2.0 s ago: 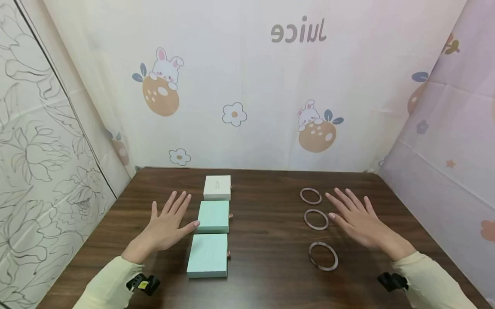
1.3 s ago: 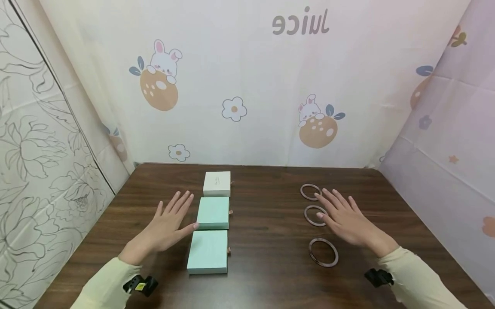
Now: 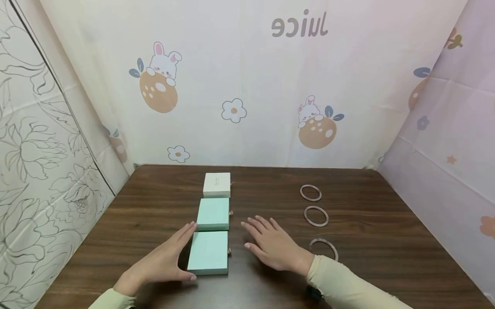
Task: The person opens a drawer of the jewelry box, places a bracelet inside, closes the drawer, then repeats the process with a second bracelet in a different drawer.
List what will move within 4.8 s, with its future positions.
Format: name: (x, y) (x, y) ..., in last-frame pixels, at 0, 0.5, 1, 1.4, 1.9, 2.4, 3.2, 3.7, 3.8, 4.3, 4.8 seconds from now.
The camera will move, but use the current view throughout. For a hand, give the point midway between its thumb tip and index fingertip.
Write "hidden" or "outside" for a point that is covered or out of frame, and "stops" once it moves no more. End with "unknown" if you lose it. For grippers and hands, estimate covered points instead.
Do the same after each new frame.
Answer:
mint green jewelry box: (208, 252) (208, 252) (208, 252) (209, 252) (211, 252) (220, 252) (244, 251) (257, 252) stops
left hand: (203, 250) (204, 254) (204, 254) (205, 254) (207, 253) (216, 253) (240, 252) (252, 253) stops
right hand: (251, 235) (233, 250) (229, 257) (229, 257) (231, 256) (240, 256) (265, 257) (277, 257) (279, 258) (280, 259) (287, 249)

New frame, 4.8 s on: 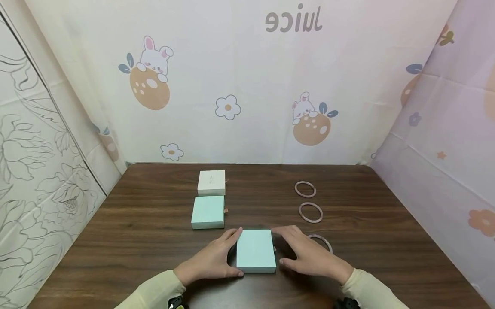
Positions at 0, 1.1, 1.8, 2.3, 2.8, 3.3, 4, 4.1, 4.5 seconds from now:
mint green jewelry box: (256, 251) (256, 251) (256, 250) (256, 251) (253, 250) (250, 251) (246, 251) stops
left hand: (251, 251) (251, 251) (251, 251) (251, 251) (249, 251) (245, 251) (240, 252) stops

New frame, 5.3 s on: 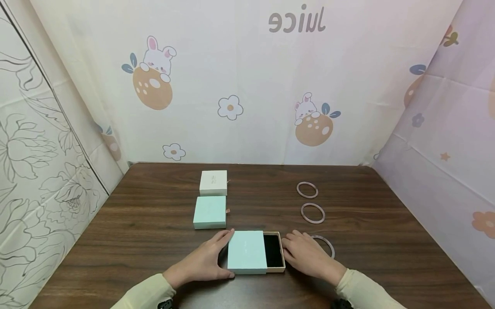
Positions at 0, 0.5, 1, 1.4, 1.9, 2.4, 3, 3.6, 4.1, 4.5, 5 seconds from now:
right hand: (292, 253) (294, 253) (295, 254) (297, 254) (299, 254) (301, 255) (303, 255) (322, 247) (333, 243) stops

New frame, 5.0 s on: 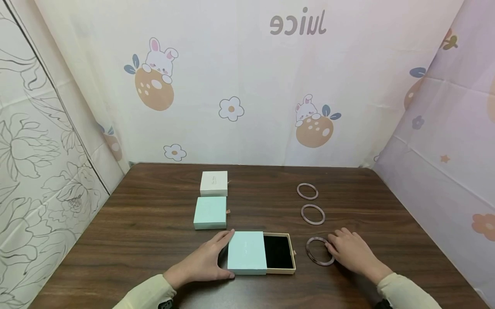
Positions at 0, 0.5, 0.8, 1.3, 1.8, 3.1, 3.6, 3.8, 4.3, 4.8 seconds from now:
pale purple bangle bracelet: (320, 251) (320, 252) (318, 251) (311, 245) (302, 244) (282, 247) (278, 248) (277, 249) stops
right hand: (336, 247) (338, 248) (337, 249) (331, 244) (321, 243) (302, 242) (296, 242) stops

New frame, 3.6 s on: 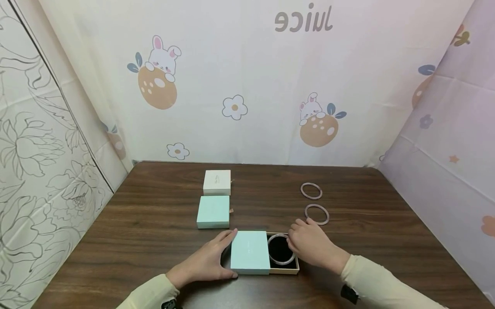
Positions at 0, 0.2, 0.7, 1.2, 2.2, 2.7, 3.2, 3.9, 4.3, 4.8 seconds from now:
right hand: (299, 242) (298, 243) (297, 245) (300, 243) (310, 256) (307, 258) (306, 259) (305, 258) (303, 257) (297, 256)

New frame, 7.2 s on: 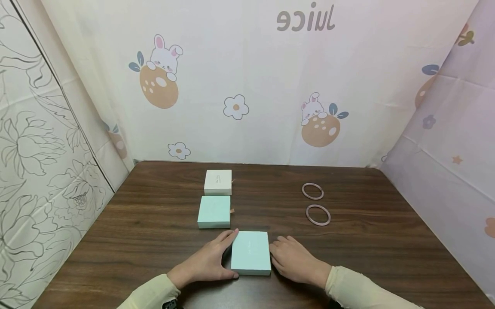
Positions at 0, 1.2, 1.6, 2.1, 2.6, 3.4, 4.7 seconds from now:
mint green jewelry box: (251, 253) (251, 253) (255, 252) (259, 248) (263, 237) (263, 206) (261, 178)
right hand: (277, 256) (275, 259) (280, 260) (283, 257) (286, 245) (285, 211) (282, 179)

